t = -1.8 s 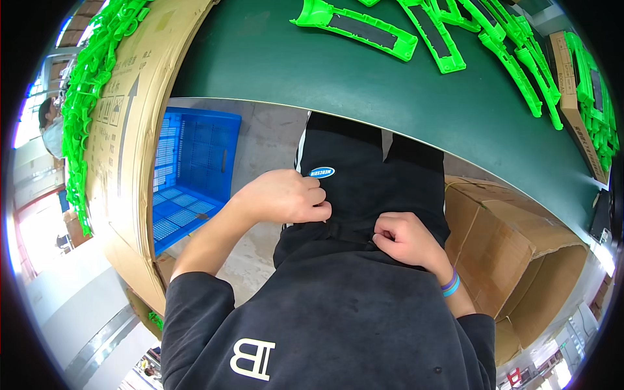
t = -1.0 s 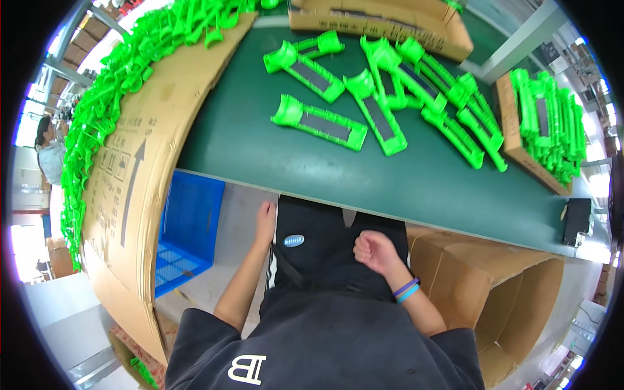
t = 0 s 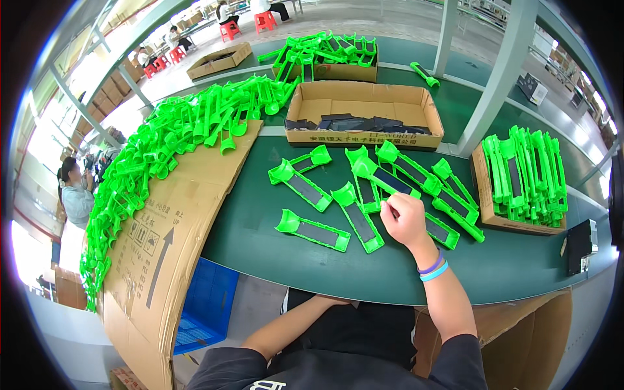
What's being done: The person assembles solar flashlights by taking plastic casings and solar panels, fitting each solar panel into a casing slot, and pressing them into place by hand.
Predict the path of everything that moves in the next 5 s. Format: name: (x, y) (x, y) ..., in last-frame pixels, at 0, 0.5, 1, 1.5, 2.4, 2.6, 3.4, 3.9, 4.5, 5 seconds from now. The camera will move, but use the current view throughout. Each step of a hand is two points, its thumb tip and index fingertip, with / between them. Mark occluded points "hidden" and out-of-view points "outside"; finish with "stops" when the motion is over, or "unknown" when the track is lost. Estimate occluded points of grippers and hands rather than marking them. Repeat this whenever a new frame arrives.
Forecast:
left hand: (361, 293)/(362, 287) (344, 332)/(355, 330) (181, 235)/(184, 203) (231, 191)/(241, 151) (240, 172)/(266, 128) (228, 166)/(256, 119) (294, 159)/(320, 106) (328, 162)/(354, 107) (80, 202)/(83, 131) (65, 202)/(62, 124)
right hand: (385, 204)/(394, 212) (427, 187)/(426, 187) (404, 191)/(402, 188) (403, 191)/(402, 188) (399, 192)/(397, 188) (398, 191)/(397, 188) (399, 192)/(398, 189) (395, 193)/(394, 190) (406, 192)/(404, 190) unknown

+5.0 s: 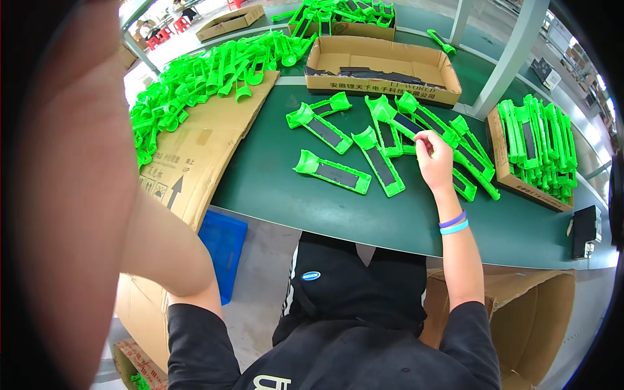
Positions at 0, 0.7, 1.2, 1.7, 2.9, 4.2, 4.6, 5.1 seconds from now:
green plastic flashlight casing: (241, 82) (241, 82) (241, 82) (241, 82) (241, 82) (237, 72) (405, 144) (367, 125)

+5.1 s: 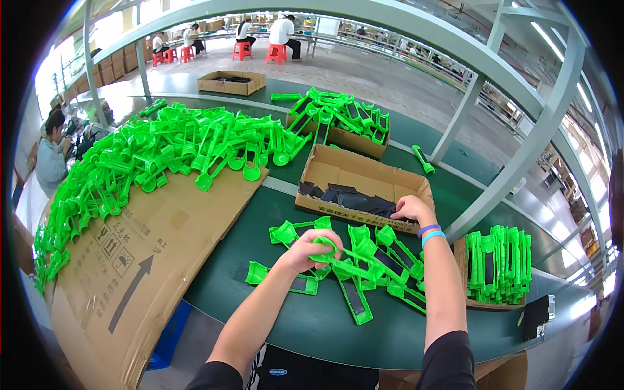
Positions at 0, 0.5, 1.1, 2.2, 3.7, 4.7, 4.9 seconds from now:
green plastic flashlight casing: (353, 263) (384, 267) (378, 265) (380, 271) stops
black rectangular solar panel: (398, 214) (429, 245) (398, 271) (390, 272) (388, 272) stops
left hand: (335, 253)/(342, 249) (368, 263)/(372, 254) (357, 253)/(367, 254) (352, 246)/(362, 254) (371, 264)/(369, 261) (354, 251)/(360, 258) (354, 251)/(360, 258)
right hand: (395, 219)/(400, 211) (444, 237)/(447, 233) (403, 282)/(411, 273) (404, 276)/(409, 272) (401, 277)/(402, 272) (395, 278)/(397, 274) (395, 278)/(398, 275)

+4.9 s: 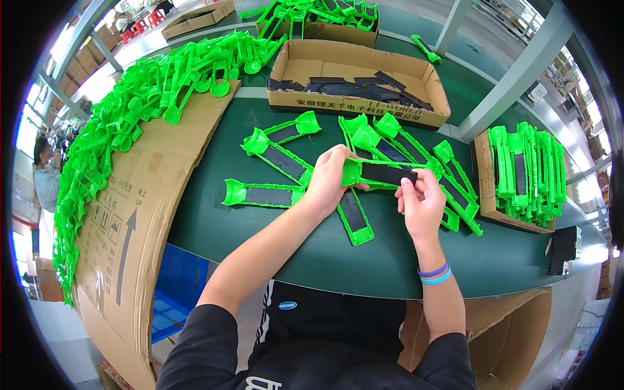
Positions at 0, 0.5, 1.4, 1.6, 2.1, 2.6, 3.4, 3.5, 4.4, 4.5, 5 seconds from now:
green plastic flashlight casing: (384, 173) (385, 173) (396, 174) (398, 184) (393, 183) (390, 183) (387, 182) (389, 180) (352, 192) (351, 194) (365, 184)
black rectangular solar panel: (388, 175) (389, 175) (395, 174) (397, 186) (391, 183) (389, 183) (386, 182) (387, 180) (355, 204) (355, 206) (369, 195)
left hand: (347, 150)/(356, 157) (346, 151)/(356, 159) (365, 168)/(357, 160) (370, 176)/(362, 166) (367, 174)/(362, 164) (363, 172)/(357, 164) (363, 173)/(357, 163) (364, 170)/(360, 156) (337, 141)/(373, 166) (338, 141)/(372, 166) (337, 139)/(379, 146)
right hand: (404, 181)/(407, 177) (405, 182)/(408, 178) (414, 172)/(428, 157) (409, 187)/(407, 181) (402, 185)/(401, 187) (397, 185)/(399, 192) (396, 185)/(400, 185) (400, 183)/(402, 180) (355, 212)/(360, 209) (353, 213)/(362, 210) (368, 198)/(366, 182)

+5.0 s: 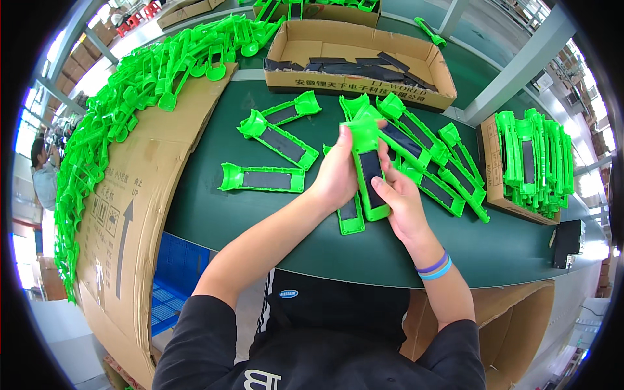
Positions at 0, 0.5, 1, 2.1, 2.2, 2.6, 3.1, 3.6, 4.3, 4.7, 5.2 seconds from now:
green plastic flashlight casing: (369, 166) (369, 167) (347, 172) (365, 191) stops
black rectangular solar panel: (372, 177) (375, 175) (355, 179) (363, 195) stops
green plastic flashlight casing: (175, 89) (175, 89) (175, 89) (175, 89) (175, 89) (175, 89) (175, 89) (175, 89) (173, 79) (380, 138) (389, 156)
black rectangular solar panel: hidden hidden hidden (287, 64) (287, 64) (282, 66) (355, 163) (378, 181) (386, 167) (411, 158) (397, 159)
left hand: (338, 119)/(383, 126) (347, 128)/(362, 112) (315, 118)/(336, 124) (276, 73)/(277, 58) (270, 73)/(278, 61) (272, 75)/(273, 73) (341, 207)/(356, 200) (235, 148)/(238, 144) (172, 87)/(169, 79) (344, 124)/(346, 119) (354, 147)/(359, 144)
right hand: (371, 181)/(369, 164) (377, 181)/(373, 177) (366, 185)/(371, 183) (387, 166)/(389, 158) (387, 165)/(388, 157) (386, 166)/(387, 158) (375, 185)/(359, 174) (385, 184)/(386, 157) (389, 173)/(400, 135) (415, 159)/(425, 147) (406, 159)/(407, 160)

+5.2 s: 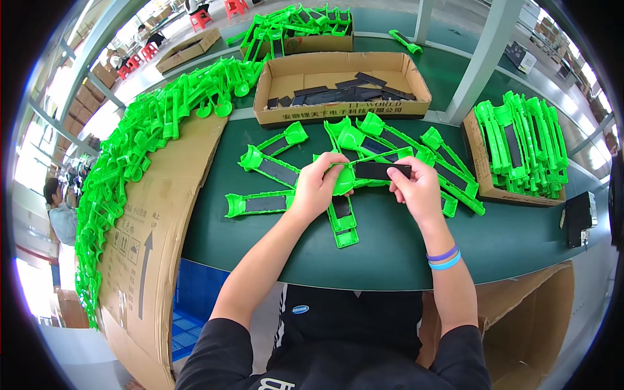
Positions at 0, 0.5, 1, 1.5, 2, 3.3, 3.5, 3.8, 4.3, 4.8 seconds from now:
green plastic flashlight casing: (371, 170) (354, 175) (354, 176) (360, 181) (357, 182) (359, 186) (358, 187) (355, 190) (362, 180) (361, 193)
black rectangular solar panel: (382, 172) (371, 178) (373, 179) (376, 180) (375, 182) (376, 184) (375, 185) (373, 188) (379, 179) (372, 191)
left hand: (340, 167)/(345, 164) (344, 162)/(343, 165) (351, 168)/(345, 166) (335, 161)/(344, 169) (334, 166)/(344, 169) (339, 170)/(349, 178) (336, 172)/(348, 179) (334, 176)/(346, 182) (356, 184)/(349, 176) (347, 193)/(342, 183)
right hand: (389, 170)/(391, 171) (375, 184)/(380, 185) (378, 181)/(381, 182) (383, 177)/(386, 182) (382, 181)/(384, 185) (382, 180)/(384, 183) (381, 181)/(383, 184) (378, 184)/(379, 186) (385, 173)/(387, 174) (388, 190)/(387, 182)

